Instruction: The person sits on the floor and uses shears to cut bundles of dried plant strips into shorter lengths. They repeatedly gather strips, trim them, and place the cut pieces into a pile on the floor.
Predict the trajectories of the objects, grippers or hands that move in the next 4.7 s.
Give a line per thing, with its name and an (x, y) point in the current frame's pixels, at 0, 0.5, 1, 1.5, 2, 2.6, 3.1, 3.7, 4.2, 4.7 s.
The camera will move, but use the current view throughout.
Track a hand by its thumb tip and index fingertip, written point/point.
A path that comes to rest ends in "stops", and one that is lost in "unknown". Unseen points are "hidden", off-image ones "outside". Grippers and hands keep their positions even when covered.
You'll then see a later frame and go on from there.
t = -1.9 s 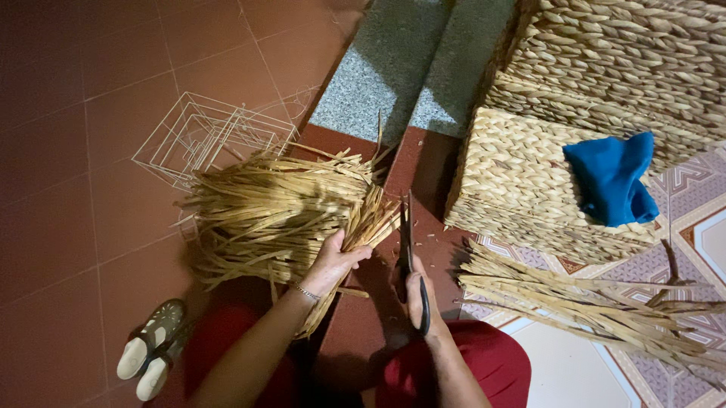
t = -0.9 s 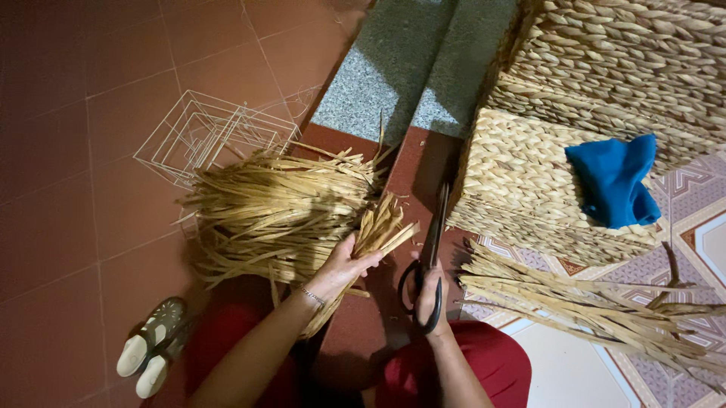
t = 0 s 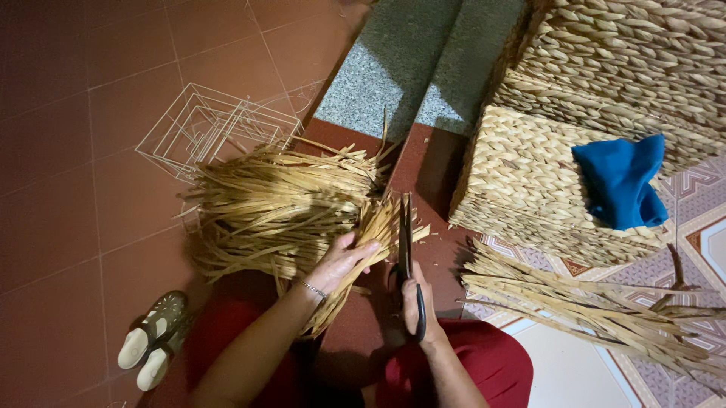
black metal shears: (407, 267) (411, 267) (412, 261) (434, 257) (410, 266) hidden hidden hidden hidden (411, 283)
small bundle of dried plant strips: (358, 257) (363, 256) (356, 249) (355, 251) (362, 255) (370, 263) (382, 279) stops
left hand: (377, 244)/(378, 243) (380, 249)/(378, 247) (372, 241)/(364, 246) (370, 241)/(368, 245) (380, 246)/(381, 240) (388, 256)/(383, 245) (393, 268)/(395, 262) (392, 258)/(396, 255) (386, 256)/(389, 257) (388, 255)/(391, 258)
right hand: (410, 277)/(400, 254) (407, 276)/(413, 252) (403, 272)/(422, 254) (425, 256)/(435, 264) (413, 285)/(429, 259) (408, 271)/(399, 252) (412, 258)/(405, 253) (411, 253)/(405, 250) (400, 258)/(401, 254) (396, 261)/(394, 251)

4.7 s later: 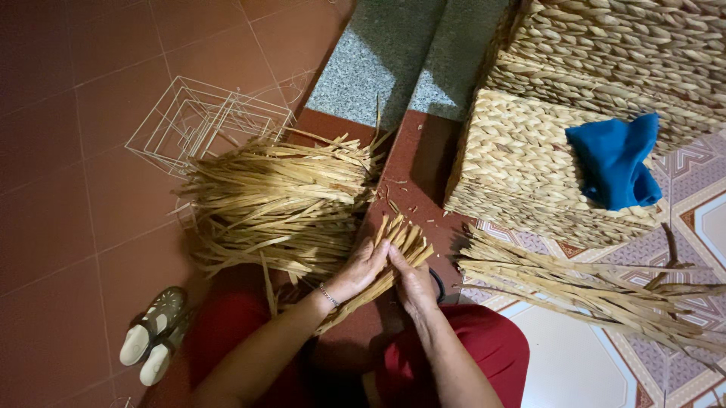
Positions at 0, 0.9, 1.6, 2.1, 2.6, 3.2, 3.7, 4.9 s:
black metal shears: (431, 279) (431, 279) (431, 279) (431, 279) (431, 279) (412, 255) (412, 256) (428, 250)
small bundle of dried plant strips: (379, 272) (411, 252) (326, 228) (310, 212) (318, 206) (279, 201) (289, 220) (323, 232)
left hand: (385, 244)/(388, 247) (414, 304)/(416, 295) (316, 190)/(322, 192) (297, 161)/(296, 157) (331, 168)/(335, 179) (302, 180)/(297, 191) (315, 207)/(312, 215) (348, 232)/(343, 236)
right hand: (393, 250)/(391, 240) (482, 237)/(464, 238) (425, 293)/(401, 280) (351, 318)/(347, 310) (351, 335)/(320, 315) (420, 276)/(430, 257) (409, 263)/(432, 248) (433, 258)/(415, 248)

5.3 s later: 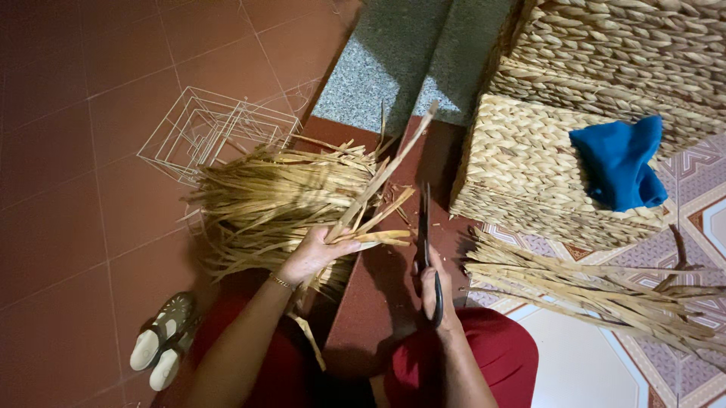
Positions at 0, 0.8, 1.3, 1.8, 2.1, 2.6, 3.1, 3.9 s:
black metal shears: (425, 254) (440, 251) (429, 249) (433, 251) (433, 249) (453, 249) (453, 256) (419, 266)
left hand: (358, 245)/(357, 242) (356, 251)/(353, 257) (345, 258)/(348, 259) (348, 260)/(349, 262) (347, 260)/(349, 259) (345, 259)/(337, 256) (344, 244)/(336, 252) (349, 254)/(344, 262)
right hand: (430, 267)/(423, 239) (445, 258)/(426, 255) (437, 258)/(422, 238) (437, 257)/(421, 252) (442, 260)/(422, 239) (461, 252)/(435, 248) (480, 267)/(433, 243) (431, 261)/(413, 271)

